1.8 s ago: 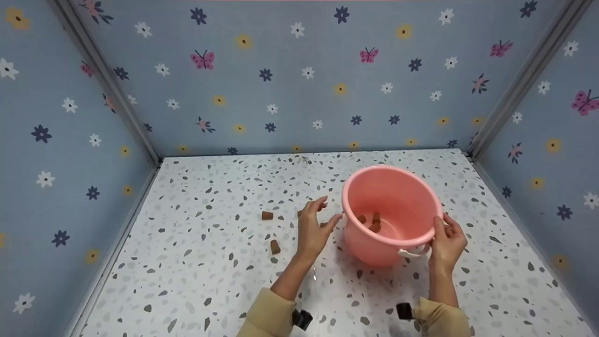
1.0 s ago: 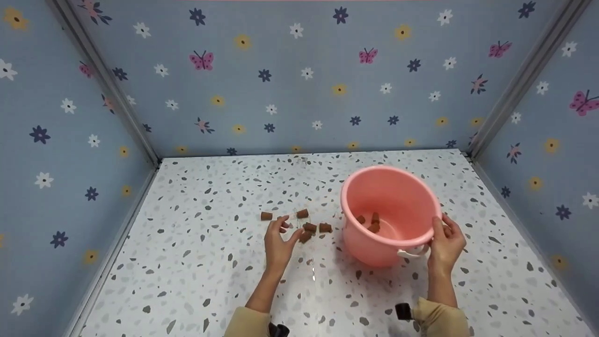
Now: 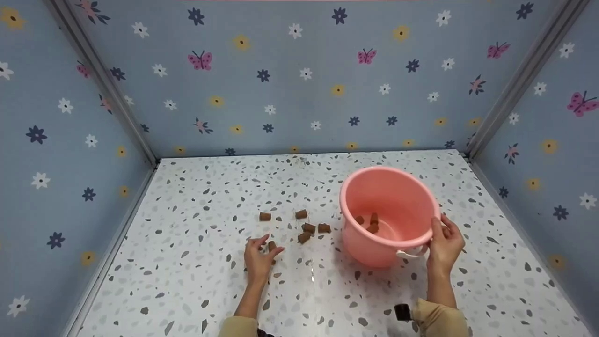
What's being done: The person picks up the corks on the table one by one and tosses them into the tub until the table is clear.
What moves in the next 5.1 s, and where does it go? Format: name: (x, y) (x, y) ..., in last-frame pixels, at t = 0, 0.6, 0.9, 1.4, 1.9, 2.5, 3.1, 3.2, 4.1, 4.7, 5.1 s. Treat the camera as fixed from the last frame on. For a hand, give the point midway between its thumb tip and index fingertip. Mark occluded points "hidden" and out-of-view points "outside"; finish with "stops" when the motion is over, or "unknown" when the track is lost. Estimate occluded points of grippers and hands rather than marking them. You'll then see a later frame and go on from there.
brown cork: (272, 247) (272, 247) (272, 246) (271, 245) (273, 240) (280, 227) (300, 213) (304, 210) (353, 202) hidden hidden
left hand: (270, 237) (268, 240) (268, 240) (268, 239) (269, 233) (277, 221) (298, 206) (300, 204) (350, 195) (356, 193) (341, 192)

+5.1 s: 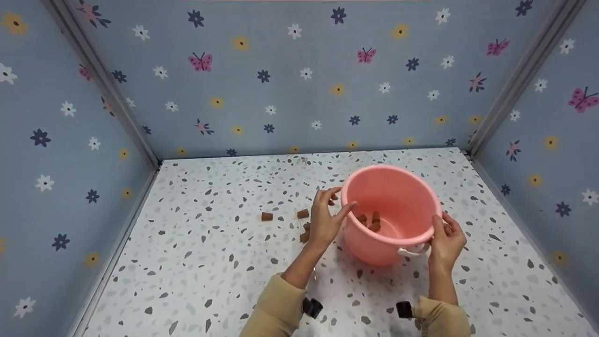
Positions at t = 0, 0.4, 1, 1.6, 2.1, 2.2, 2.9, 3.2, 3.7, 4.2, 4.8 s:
brown cork: (304, 237) (304, 237) (304, 237) (304, 237) (304, 237) (304, 237) (304, 237) (306, 236) (306, 235) (309, 231) (314, 224)
left hand: (342, 191) (322, 197) (305, 212) (297, 222) (299, 227) (299, 228) (299, 231) (299, 233) (300, 232) (302, 229) (308, 221)

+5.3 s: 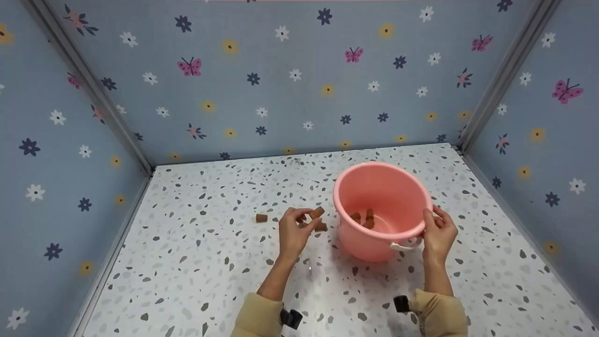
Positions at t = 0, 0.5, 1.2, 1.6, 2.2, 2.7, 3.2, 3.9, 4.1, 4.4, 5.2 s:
brown cork: (317, 213) (333, 204) (360, 198) (370, 197) (388, 228) stops
left hand: (311, 211) (327, 202) (354, 195) (364, 194) (357, 189) (332, 183) (305, 191) (277, 205) (273, 207) (264, 212) (256, 214)

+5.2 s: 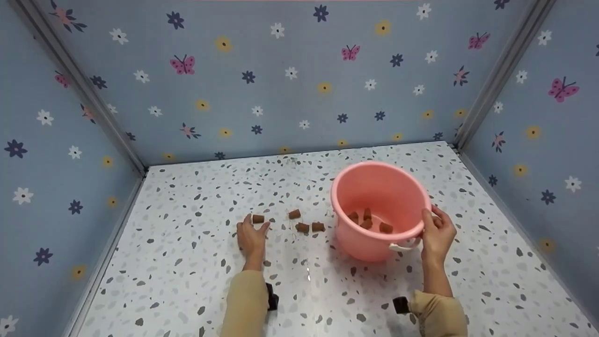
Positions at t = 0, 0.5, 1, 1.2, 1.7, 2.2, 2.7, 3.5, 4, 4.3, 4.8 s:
brown cork: (258, 219) (258, 219) (258, 218) (258, 218) (258, 220) (263, 215) (275, 203) (308, 187) (334, 189) (349, 194) hidden
left hand: (253, 215) (258, 216) (256, 216) (257, 216) (257, 217) (260, 212) (268, 200) (302, 183) (328, 185) (343, 190) (348, 189)

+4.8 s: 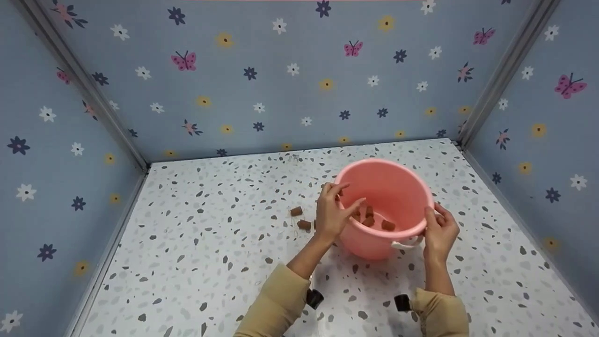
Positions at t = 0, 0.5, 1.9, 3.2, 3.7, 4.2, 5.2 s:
left hand: (350, 186) (338, 184) (302, 202) (295, 215) stops

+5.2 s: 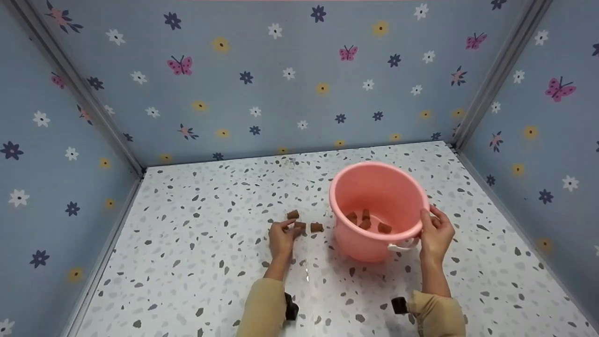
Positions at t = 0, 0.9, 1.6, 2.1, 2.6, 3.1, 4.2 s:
brown cork: (299, 226) (302, 211) (316, 198) (336, 197) (355, 202) hidden hidden
left hand: (291, 220) (292, 205) (306, 194) (323, 193) (345, 197) (353, 202) (322, 202)

